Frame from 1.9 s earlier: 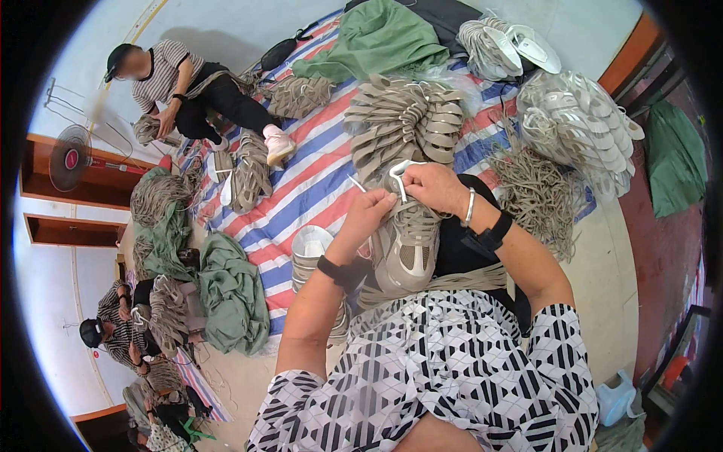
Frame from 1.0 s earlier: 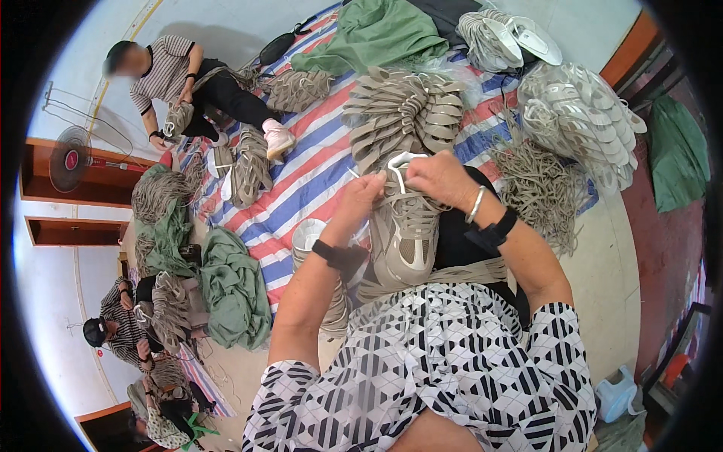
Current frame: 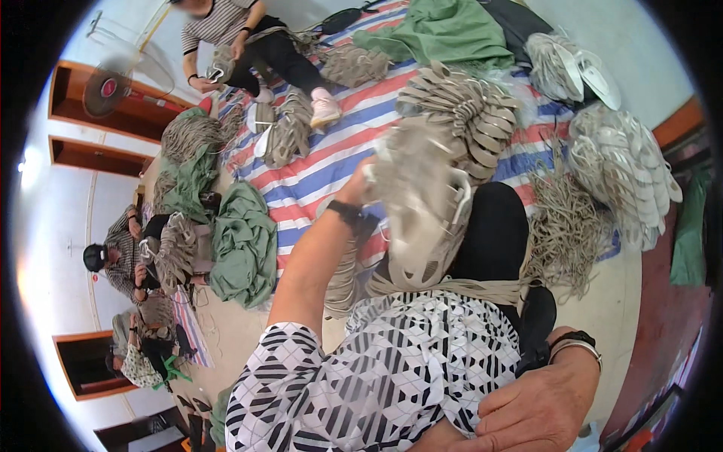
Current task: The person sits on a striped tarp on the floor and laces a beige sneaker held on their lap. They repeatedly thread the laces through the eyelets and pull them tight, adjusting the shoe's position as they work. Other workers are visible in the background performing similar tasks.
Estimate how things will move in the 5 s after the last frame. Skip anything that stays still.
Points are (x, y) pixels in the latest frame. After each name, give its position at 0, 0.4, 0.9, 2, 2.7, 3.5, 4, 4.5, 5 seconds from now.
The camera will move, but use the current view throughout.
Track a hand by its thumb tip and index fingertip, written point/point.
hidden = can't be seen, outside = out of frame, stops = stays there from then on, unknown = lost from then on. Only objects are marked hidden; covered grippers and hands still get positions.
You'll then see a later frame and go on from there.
beige sneaker upper with white collar: (411, 192) (394, 215) (359, 191) (339, 225) stops
beige sneaker upper with white collar: (443, 235) (442, 226) (467, 215) (430, 221) (439, 225) (454, 226) (445, 222) stops
flat beige shoelace: hidden hidden hidden hidden hidden hidden (455, 292) (467, 248) (490, 254)
left hand: (395, 165)/(405, 164) (376, 153)/(391, 154) (321, 181)/(337, 175) (416, 175)/(421, 174) (433, 179)/(430, 154) (452, 248)/(443, 194) (404, 235)/(412, 222) (376, 252)/(382, 258) (394, 246)/(391, 252)
right hand: outside (509, 284)/(483, 251) (494, 165)/(487, 155) (448, 154)/(450, 146) (448, 185)/(459, 174) (479, 199)/(482, 202) (463, 302)/(470, 296) (590, 251)/(593, 265) (610, 269)/(615, 270)

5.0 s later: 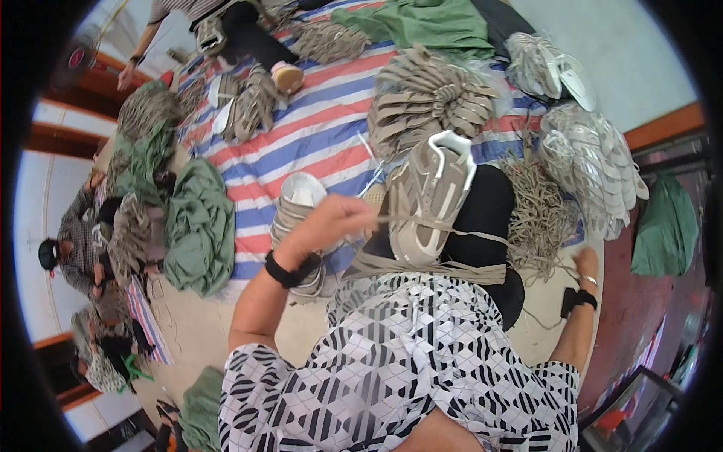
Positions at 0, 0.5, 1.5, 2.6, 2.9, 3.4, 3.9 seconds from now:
beige sneaker upper with white collar: (430, 198) (430, 198) (417, 193) (418, 200) stops
flat beige shoelace: (463, 232) (479, 221) (449, 227) (435, 220) stops
left hand: (375, 225)/(370, 232) (418, 224)/(413, 230) (431, 246)/(432, 239) (427, 205)/(431, 164) (420, 217)/(423, 175) (421, 212)/(427, 175) (413, 216)/(426, 207)
right hand: (573, 245)/(578, 246) (518, 224)/(516, 229) (466, 217)/(462, 227) (441, 218)/(444, 216) stops

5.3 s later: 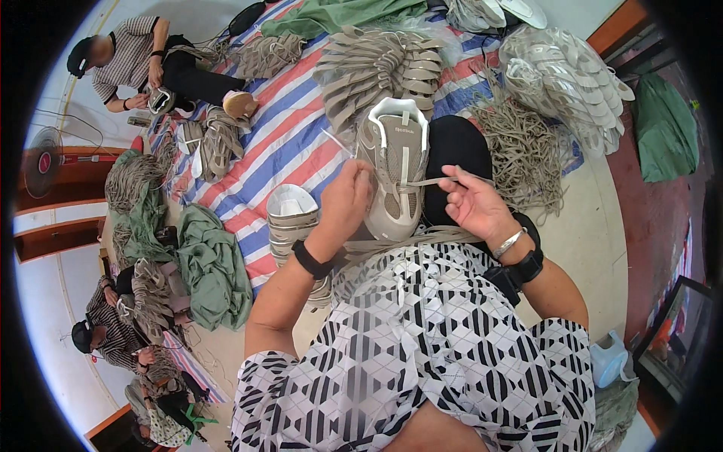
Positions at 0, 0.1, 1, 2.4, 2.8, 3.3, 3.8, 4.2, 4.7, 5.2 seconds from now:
beige sneaker upper with white collar: (393, 169) (393, 168) (376, 171) (390, 165) (391, 160) (397, 163) (389, 165) (392, 169) stops
flat beige shoelace: (411, 184) (411, 184) (414, 181) (415, 194) (417, 192) (405, 183) (413, 185) (410, 181) (430, 180) (417, 183)
left hand: (375, 181)/(376, 179) (379, 192)/(389, 179) (84, 276)/(83, 283) (411, 180)/(406, 178) (415, 178)/(410, 175) (395, 155)/(403, 160) (398, 184)/(397, 181) (381, 104)/(376, 106) (367, 161)/(374, 154) (388, 187)/(384, 194)
right hand: (459, 172)/(445, 170) (468, 169)/(455, 169) (623, 235)/(623, 235) (423, 189)/(427, 192) (424, 191)/(429, 196) (416, 185)/(425, 172) (421, 188)/(429, 186) (426, 175)/(426, 168) (582, 122)/(577, 121) (440, 204)/(444, 206)

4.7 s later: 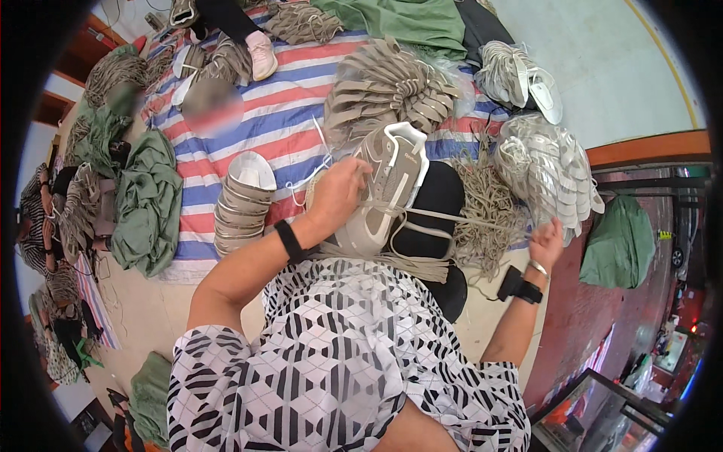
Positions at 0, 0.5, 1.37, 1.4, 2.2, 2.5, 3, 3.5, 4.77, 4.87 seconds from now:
flat beige shoelace: (401, 210) (391, 208) (378, 202) (379, 202) (385, 206) (387, 203) (407, 192) (404, 194) (462, 198) (469, 203)
left hand: (358, 170)/(365, 165) (365, 201)/(357, 206) (370, 201)/(366, 202) (368, 201)/(364, 202) (372, 202)/(375, 185) (371, 203)/(372, 188) (428, 146)/(431, 150) (430, 148)/(427, 147) (446, 186)/(439, 197) (452, 195)/(443, 201)
right hand: (550, 213)/(546, 211) (403, 235)/(404, 238) (387, 202)/(379, 198) (388, 197)/(380, 194) (389, 196)/(381, 188) (399, 174)/(397, 174) (458, 129)/(447, 137) (447, 134)/(424, 126) (653, 159)/(657, 145) (564, 154)/(554, 142)

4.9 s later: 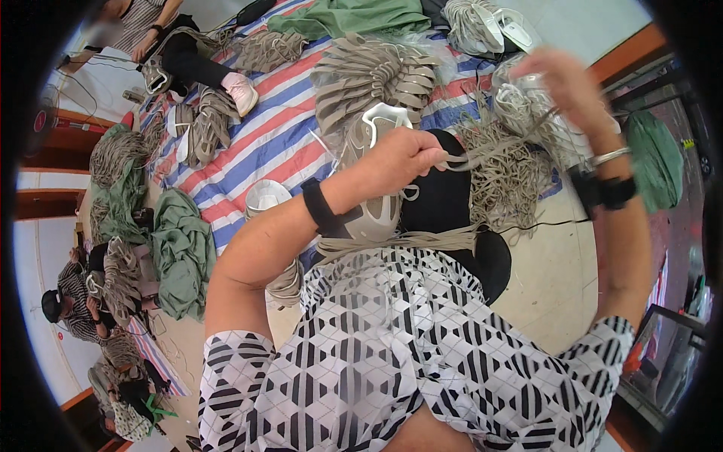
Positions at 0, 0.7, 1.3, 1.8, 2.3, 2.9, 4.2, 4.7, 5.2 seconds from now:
flat beige shoelace: (463, 158) (397, 175) (383, 149) (392, 174) (391, 176) (399, 154) (391, 171) (412, 151) (416, 167)
left hand: (443, 156)/(439, 165) (384, 216)/(353, 165) (370, 195)/(374, 187) (359, 183)/(359, 172) (380, 192)/(372, 187) (378, 215)/(367, 179) (365, 186)/(363, 179) (378, 170)/(381, 155) (242, 102)/(240, 111)
right hand: (543, 74)/(526, 65) (452, 86)/(451, 99) (423, 87)/(431, 107) (407, 177)/(418, 177) (399, 191)/(409, 185) (431, 57)/(435, 78) (459, 98)/(466, 94) (485, 104)/(468, 118) (603, 102)/(598, 119)

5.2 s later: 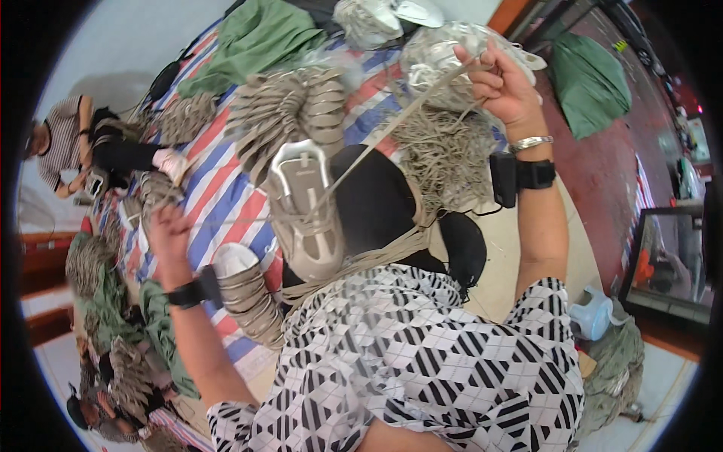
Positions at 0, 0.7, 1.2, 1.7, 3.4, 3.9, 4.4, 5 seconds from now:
flat beige shoelace: (325, 201) (316, 222) (319, 219) (317, 221) (314, 229) stops
left hand: (160, 202)/(162, 212) (173, 254)/(172, 245) (286, 234)/(286, 249) (266, 220)/(276, 223) (285, 231)/(289, 240) (285, 231)/(290, 239) (289, 232)/(292, 238) (286, 228)/(289, 215)
right hand: (491, 41)/(491, 62) (431, 146)/(437, 151) (449, 37)/(447, 30) (395, 36)/(392, 34) (339, 220)/(342, 217) (339, 213)/(344, 218) (342, 219)/(339, 221) (330, 217)/(325, 213)

